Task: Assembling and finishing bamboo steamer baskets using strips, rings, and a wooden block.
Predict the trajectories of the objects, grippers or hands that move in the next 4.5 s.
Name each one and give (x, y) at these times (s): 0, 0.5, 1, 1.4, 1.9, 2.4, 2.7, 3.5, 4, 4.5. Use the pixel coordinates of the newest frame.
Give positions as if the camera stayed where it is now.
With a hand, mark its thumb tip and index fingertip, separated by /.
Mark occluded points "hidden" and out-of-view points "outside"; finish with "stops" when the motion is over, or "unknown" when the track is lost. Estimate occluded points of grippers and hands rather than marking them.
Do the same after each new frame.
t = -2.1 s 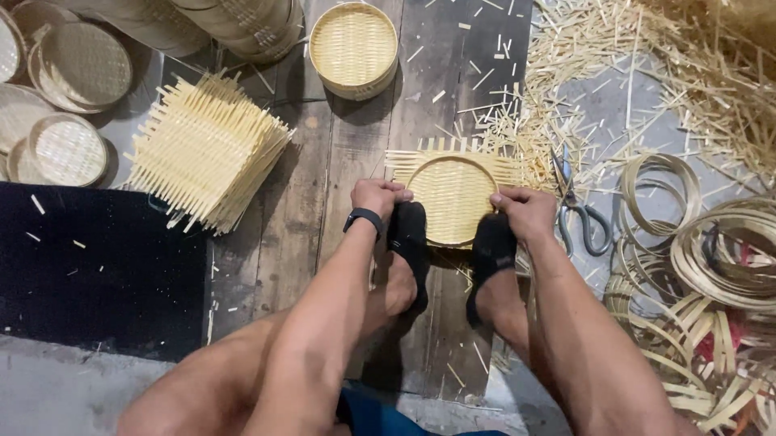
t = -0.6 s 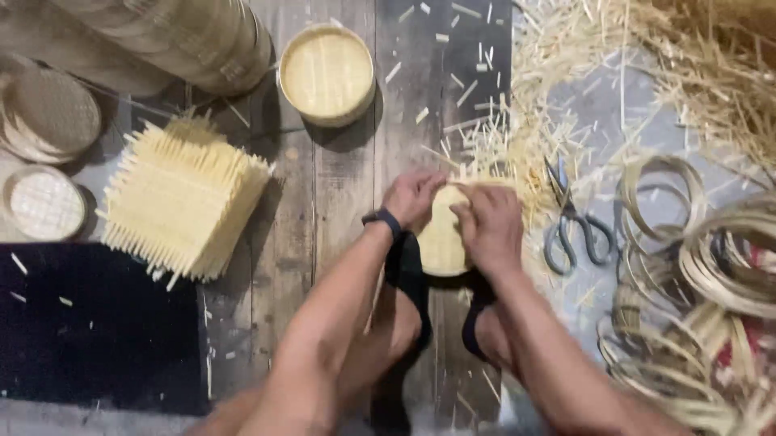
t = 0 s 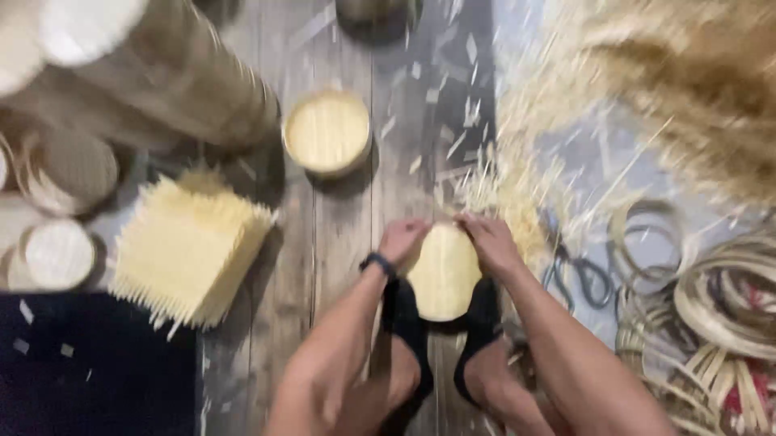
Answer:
woven bamboo tray with rim: (444, 269) (479, 262) (491, 249) (494, 266) hidden hidden hidden hidden hidden hidden
round wooden mold with block handle: hidden (440, 264) (458, 255) (467, 265) (475, 259) stops
metal scissors: (566, 260) (566, 260) (565, 262) (559, 292) (531, 263) (542, 263) (537, 259) (534, 259) (537, 256) (541, 254)
left hand: (429, 220)/(427, 217) (442, 285)/(456, 280) (474, 269)/(453, 223) (465, 297)/(487, 250) (498, 275)/(476, 232) (491, 278)/(469, 227) (493, 291)/(488, 231) (492, 283)/(479, 232) (488, 292)/(494, 242) (492, 289)/(495, 247)
right hand: (474, 212)/(468, 215) (606, 294)/(608, 286) (563, 296)/(577, 277) (540, 300)/(563, 305) (545, 287)/(561, 272) (556, 281)/(570, 269) (547, 278)/(565, 265) (545, 277)/(565, 264) (551, 275)/(565, 264) (556, 271)/(571, 261)

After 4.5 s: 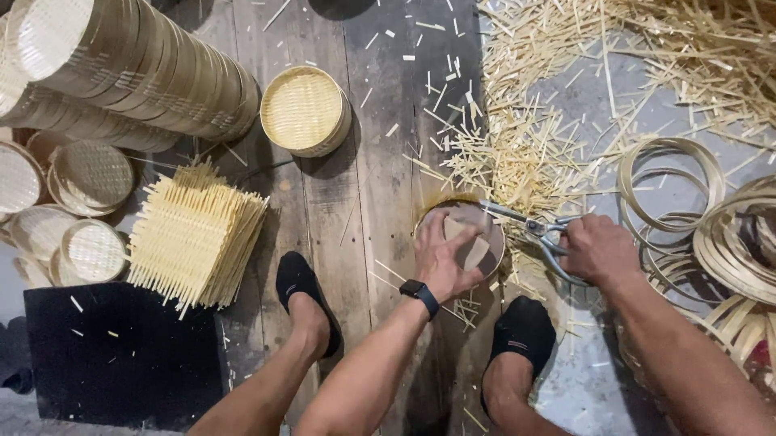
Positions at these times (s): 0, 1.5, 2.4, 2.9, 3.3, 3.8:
round wooden mold with block handle: (462, 243) (464, 250) (464, 258) (463, 265) (461, 258) (454, 267)
metal scissors: (537, 229) (567, 224) (563, 233) stops
left hand: (478, 274)/(477, 228) (479, 267)/(459, 209) (472, 217)/(467, 210) (431, 252)/(426, 245) (432, 272)/(443, 270) (428, 270)/(426, 255)
right hand: (557, 247)/(577, 233) (555, 250)/(595, 241) (500, 256)/(505, 258) (503, 268)/(501, 271) (492, 279)/(489, 288) (488, 272)/(508, 256)

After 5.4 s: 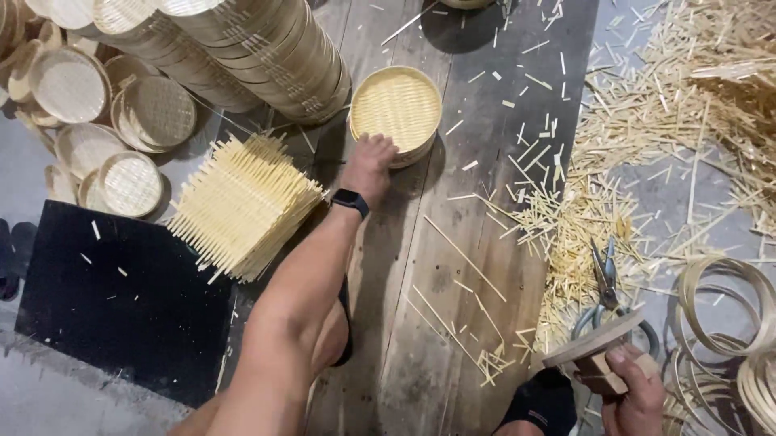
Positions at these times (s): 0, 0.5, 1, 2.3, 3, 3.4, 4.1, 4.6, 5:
woven bamboo tray with rim: (395, 110) (391, 114) (383, 121) (386, 121) (388, 122) (387, 123) (390, 122) stops
round wooden mold with block handle: (600, 349) (522, 329) (502, 329) stops
left hand: (381, 160)/(396, 149) (385, 158)/(389, 138) (381, 132)/(365, 122) (375, 129)/(371, 130) (379, 134)/(375, 138) (380, 138)/(375, 134) (380, 130)/(374, 129) (378, 126)/(380, 140) (375, 121)/(375, 129)
right hand: (618, 358)/(604, 343) (516, 341)/(554, 306) (497, 198)/(507, 180) (461, 129)/(462, 124) (459, 131)/(461, 127) (451, 131)/(452, 121) (452, 137)/(456, 130) (452, 137)/(454, 142) (451, 134)/(452, 136)

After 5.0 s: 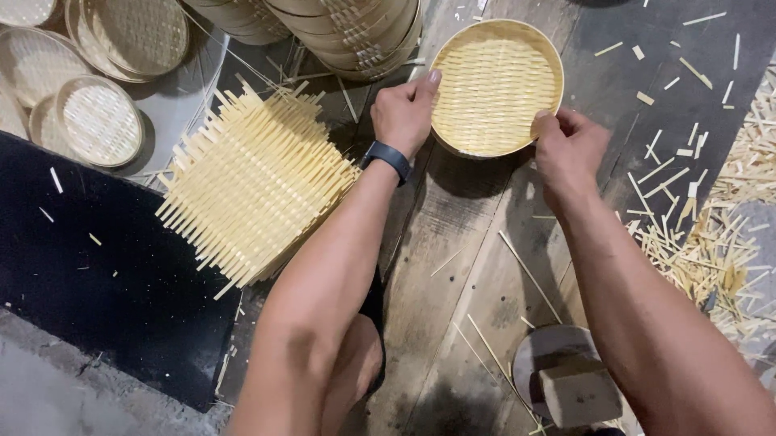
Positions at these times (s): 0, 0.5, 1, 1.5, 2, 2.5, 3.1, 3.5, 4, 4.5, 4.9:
woven bamboo tray with rim: (496, 88) (496, 86) (494, 93) (491, 73) stops
round wooden mold with block handle: (567, 378) (567, 378) (567, 378) (567, 378) (574, 373) (559, 324) (550, 308) (550, 308) hidden hidden hidden
square woven bamboo mat: hidden hidden hidden hidden (256, 171) (256, 171) (244, 158) (175, 128) (557, 330) (570, 338) (576, 353)
left hand: (437, 73)/(428, 82) (441, 65)/(433, 74) (436, 88)/(429, 94) (397, 91)/(371, 63) (505, 286)/(500, 295) (499, 270)/(488, 239) (185, 190)/(180, 193) (89, 160)/(87, 156) (492, 282)/(486, 269) (489, 290)/(467, 257) (505, 350)/(495, 345)
right hand: (543, 112)/(537, 112) (540, 120)/(540, 118) (542, 107)/(537, 110) (634, 194)/(631, 183) (544, 386)/(610, 331) (581, 345)/(577, 333) (588, 354)/(576, 351) (603, 350)/(584, 341) (591, 336)/(594, 323) (584, 338)/(593, 323) (583, 338)/(593, 328)

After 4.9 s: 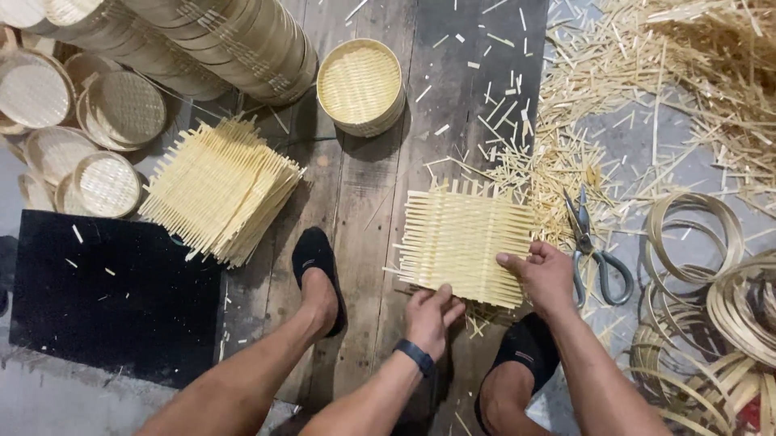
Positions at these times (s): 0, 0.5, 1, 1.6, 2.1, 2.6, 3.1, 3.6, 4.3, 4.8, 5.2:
thin bamboo strip ring: hidden hidden (709, 238) (679, 270) (546, 291) (527, 322) (522, 276) (502, 260) (472, 239) (472, 244) (473, 250)
bunch of bamboo rings: (692, 237) (692, 237) (718, 238) (658, 230) (644, 237) stops
left hand: (447, 284)/(442, 285) (443, 285)/(443, 285) (458, 311)/(454, 310) (529, 242)/(527, 228) (527, 219)/(525, 243) (510, 193)/(520, 253) (479, 197)/(482, 216) (443, 198)/(449, 202) (426, 227)/(422, 223) (428, 234)/(420, 227) (429, 236)/(421, 228)
right hand: (503, 258)/(512, 250) (499, 256)/(509, 249) (674, 251)/(694, 244) (711, 270)/(700, 268) (559, 239)/(565, 224) (520, 258)/(521, 244) (601, 237)/(584, 263) (567, 247)/(563, 240) (517, 240)/(526, 231) (518, 241)/(525, 236) (516, 244)/(526, 237)

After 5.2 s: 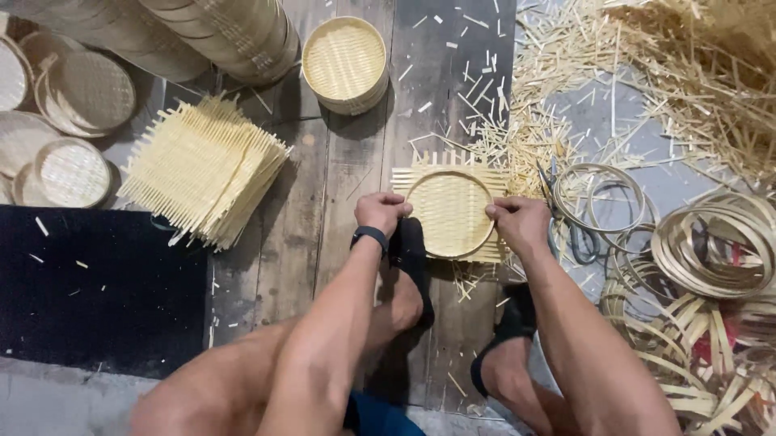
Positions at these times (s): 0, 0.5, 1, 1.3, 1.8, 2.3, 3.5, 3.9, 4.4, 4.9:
round wooden mold with block handle: hidden hidden hidden hidden hidden hidden hidden hidden (448, 203) (458, 192)
square woven bamboo mat: (450, 212) (450, 212) (461, 213) (461, 212) (458, 212) (458, 212) (444, 202) (479, 176) (480, 206) hidden
bunch of bamboo rings: (600, 199) (600, 199) (600, 199) (600, 199) (600, 199) (600, 199) (600, 199) (600, 199) (614, 183) (642, 158)
left hand: (408, 204)/(399, 197) (410, 209)/(404, 202) (455, 176)/(455, 172) (454, 174)/(453, 174) (454, 174)/(450, 167) (450, 177)/(449, 171) (438, 168)/(438, 174) (458, 193)/(466, 178) (522, 297)/(528, 283) (490, 219)/(475, 190)
right hand: (490, 206)/(498, 199) (491, 211)/(498, 203) (451, 259)/(451, 265) (449, 258)/(445, 267) (449, 258)/(450, 264) (449, 256)/(448, 252) (463, 171)/(462, 179) (600, 232)/(601, 229) (553, 229)/(563, 221) (543, 257)/(558, 249)

